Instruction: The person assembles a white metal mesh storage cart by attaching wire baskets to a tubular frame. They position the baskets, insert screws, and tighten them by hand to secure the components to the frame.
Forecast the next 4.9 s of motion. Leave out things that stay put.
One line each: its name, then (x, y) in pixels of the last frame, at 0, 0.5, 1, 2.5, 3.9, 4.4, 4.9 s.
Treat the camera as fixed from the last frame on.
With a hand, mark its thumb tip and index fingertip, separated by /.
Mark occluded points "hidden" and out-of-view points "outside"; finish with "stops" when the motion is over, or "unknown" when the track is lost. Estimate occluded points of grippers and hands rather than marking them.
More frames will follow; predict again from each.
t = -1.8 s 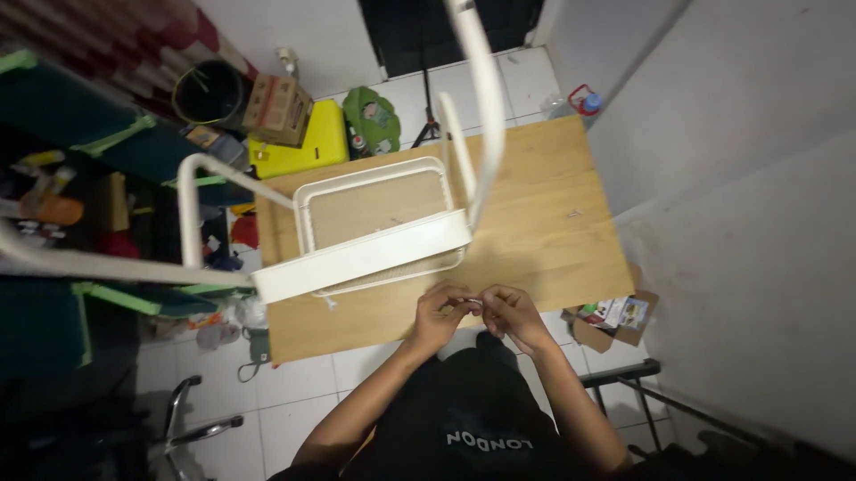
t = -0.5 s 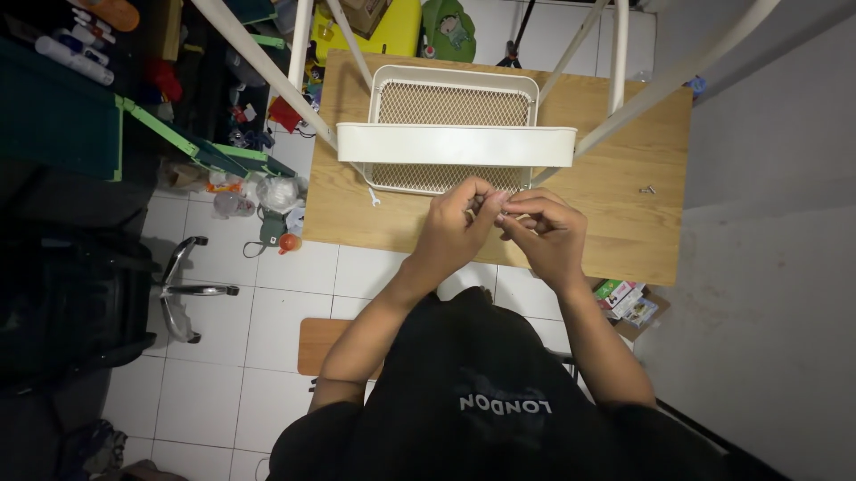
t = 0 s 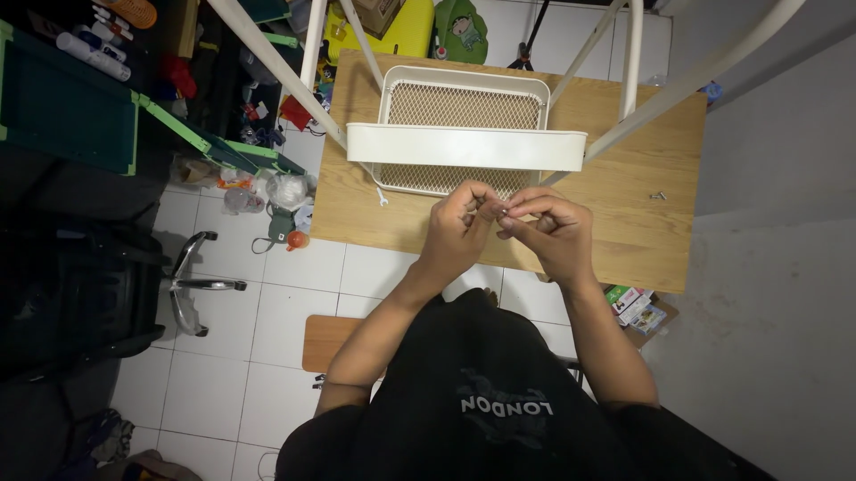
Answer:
small metal screw: (504, 208) (506, 208) (505, 210) (457, 247) (356, 213) (374, 198) (360, 168)
left hand: (502, 204)/(497, 204) (502, 203)/(497, 205) (500, 203)/(496, 206) (451, 242)/(452, 244) (360, 204)/(366, 205) (373, 190)/(382, 200) (356, 168)/(364, 168)
right hand: (511, 221)/(511, 211) (514, 216)/(511, 208) (516, 213)/(510, 206) (464, 250)/(458, 243) (357, 218)/(350, 208) (370, 195)/(363, 183) (393, 163)/(385, 156)

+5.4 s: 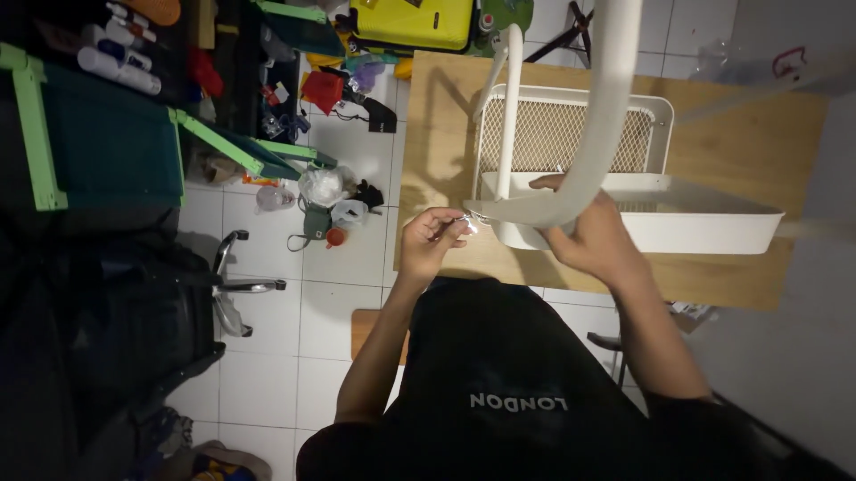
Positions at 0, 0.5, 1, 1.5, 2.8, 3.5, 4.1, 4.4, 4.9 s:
white mesh basket: (634, 216) (625, 209) (628, 183) (637, 183) (630, 187) (637, 187) (642, 180) (644, 180) (644, 174)
left hand: (462, 223)/(461, 215) (459, 221)/(461, 211) (462, 219)/(464, 207) (463, 215)/(469, 204) (464, 217)/(466, 211) (475, 218)/(474, 209) (474, 218)/(473, 208) (474, 221)/(475, 211) (477, 220)/(485, 205)
right hand: (545, 218)/(542, 195) (498, 262)/(497, 227) (500, 264)/(512, 238) (504, 265)/(520, 248) (498, 267)/(518, 246) (501, 263)/(519, 244) (500, 258)/(520, 245) stops

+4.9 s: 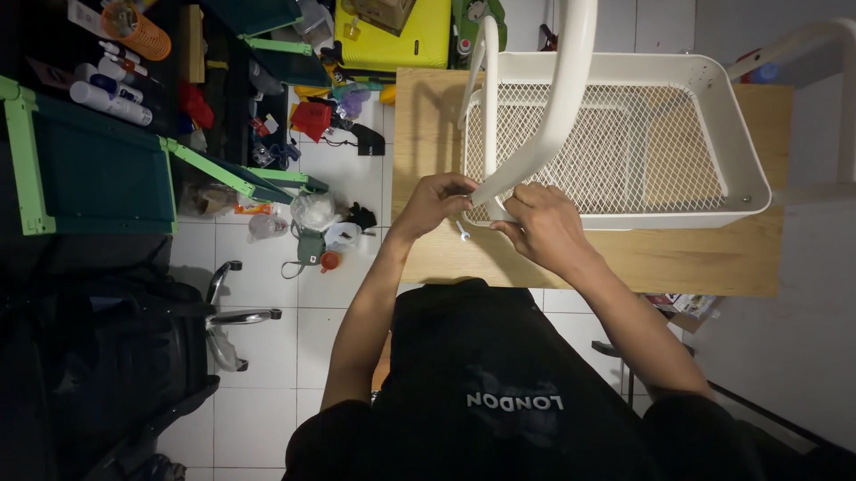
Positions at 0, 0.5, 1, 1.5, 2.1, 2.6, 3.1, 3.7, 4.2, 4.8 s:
white mesh basket: (621, 142) (622, 144) (624, 141) (629, 132) (629, 148) (632, 120) (619, 123) stops
left hand: (471, 205)/(477, 189) (467, 202)/(480, 194) (470, 203)/(482, 197) (476, 199)/(498, 190) (472, 208)/(494, 199) (462, 204)/(490, 196) (471, 206)/(494, 193) (471, 197)/(477, 198) (473, 200)/(490, 196) (473, 198)/(494, 189)
right hand: (493, 229)/(510, 213) (494, 229)/(504, 208) (495, 230)/(503, 209) (496, 228)/(502, 218) (496, 238)/(501, 221) (509, 227)/(504, 206) (506, 193)/(506, 197) (500, 198)/(496, 194) (496, 200)/(492, 198) (497, 201)/(498, 202)

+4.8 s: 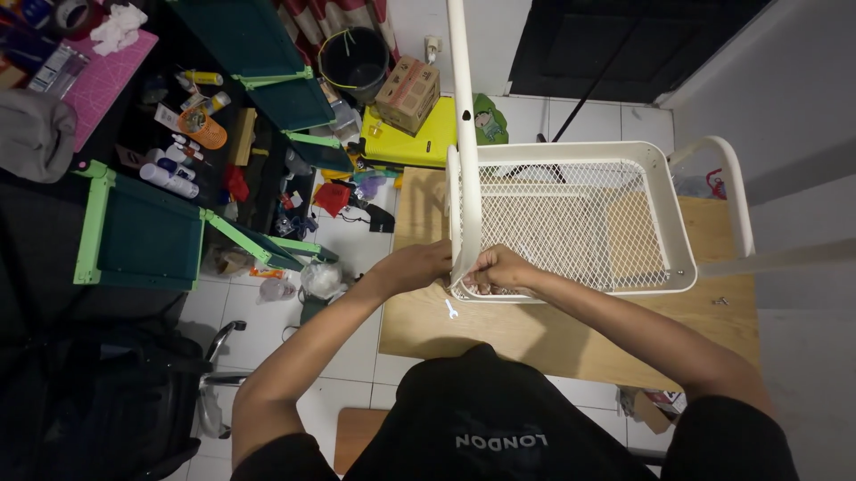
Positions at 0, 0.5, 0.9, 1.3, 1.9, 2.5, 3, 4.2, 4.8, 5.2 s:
white mesh basket: (572, 222) (571, 224) (570, 223) (570, 223) (570, 222) (573, 221) (571, 224) (567, 224) (556, 239) (560, 265)
right hand: (465, 280)/(466, 281) (465, 277)/(470, 286) (462, 273)/(469, 285) (465, 273)/(468, 284) (466, 273)/(458, 275) (464, 275)/(453, 273) (465, 277)/(458, 280) (467, 273)/(468, 279) (512, 286)/(513, 274) (521, 286)/(521, 272)

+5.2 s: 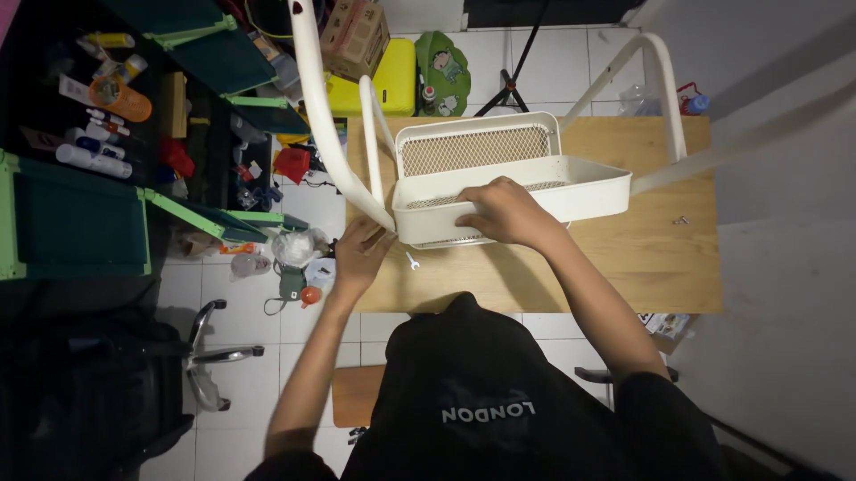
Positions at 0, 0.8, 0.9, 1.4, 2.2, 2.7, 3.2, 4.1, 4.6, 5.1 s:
small metal screw: (679, 220) (679, 220) (679, 220) (679, 220) (679, 220) (679, 220) (675, 232) (666, 256) (598, 266) (540, 281)
left hand: (393, 234)/(388, 216) (431, 270)/(407, 257) (460, 285)/(443, 263) (607, 306)/(617, 293) (714, 259)/(715, 249) (690, 263)/(694, 253) (699, 259)/(703, 248) (718, 274)/(724, 253) (642, 283)/(639, 259) (564, 291)/(566, 281)
right hand: (462, 224)/(461, 209) (510, 238)/(514, 203) (540, 257)/(547, 225) (636, 314)/(645, 292) (763, 253)/(760, 246) (740, 231)/(730, 217) (730, 230)/(723, 214) (704, 260)/(699, 253) (632, 269)/(623, 265) (566, 282)/(558, 286)

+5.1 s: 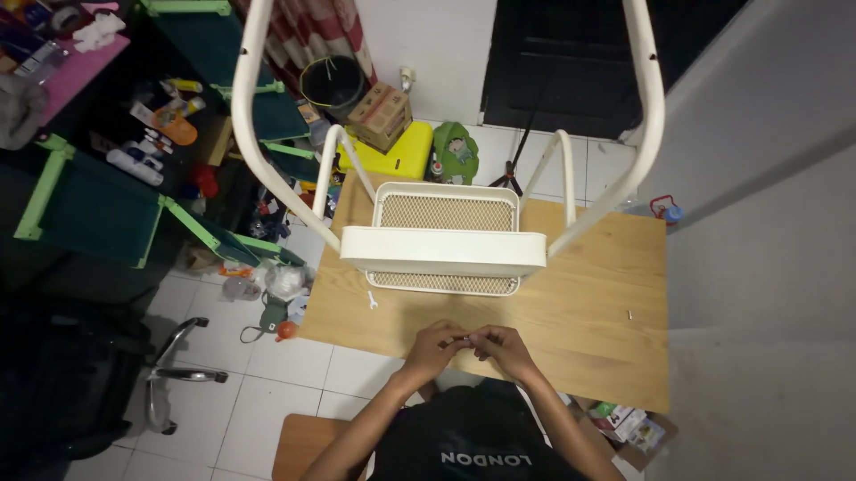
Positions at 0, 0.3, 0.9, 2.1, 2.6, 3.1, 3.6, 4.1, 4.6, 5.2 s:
white tubular cart frame with base basket: (445, 216) (445, 216) (445, 216) (445, 216) (445, 216) (447, 215) (450, 229) (453, 233) (442, 228) (430, 234)
white mesh basket: (443, 250) (443, 250) (443, 250) (443, 250) (443, 250) (432, 230) (462, 245) (472, 242) (474, 214) (482, 191)
small metal screw: (467, 339) (450, 334) (427, 331) (342, 289) (330, 258) (332, 226) (334, 194) (350, 211) (355, 268) (424, 304)
left hand: (464, 343)/(469, 333) (445, 338)/(445, 329) (417, 327)/(424, 330) (333, 285)/(332, 282) (320, 252)/(321, 247) (347, 261)/(343, 251) (313, 188)/(322, 183) (326, 204)/(335, 204) (334, 264)/(343, 264) (404, 299)/(411, 300)
right hand: (474, 338)/(469, 341) (457, 336)/(454, 331) (419, 337)/(420, 328) (455, 283)/(453, 276) (413, 277)/(413, 268) (317, 229)/(339, 202) (352, 258)/(362, 243) (387, 280)/(390, 279) (474, 293)/(470, 307) (552, 241)/(552, 252)

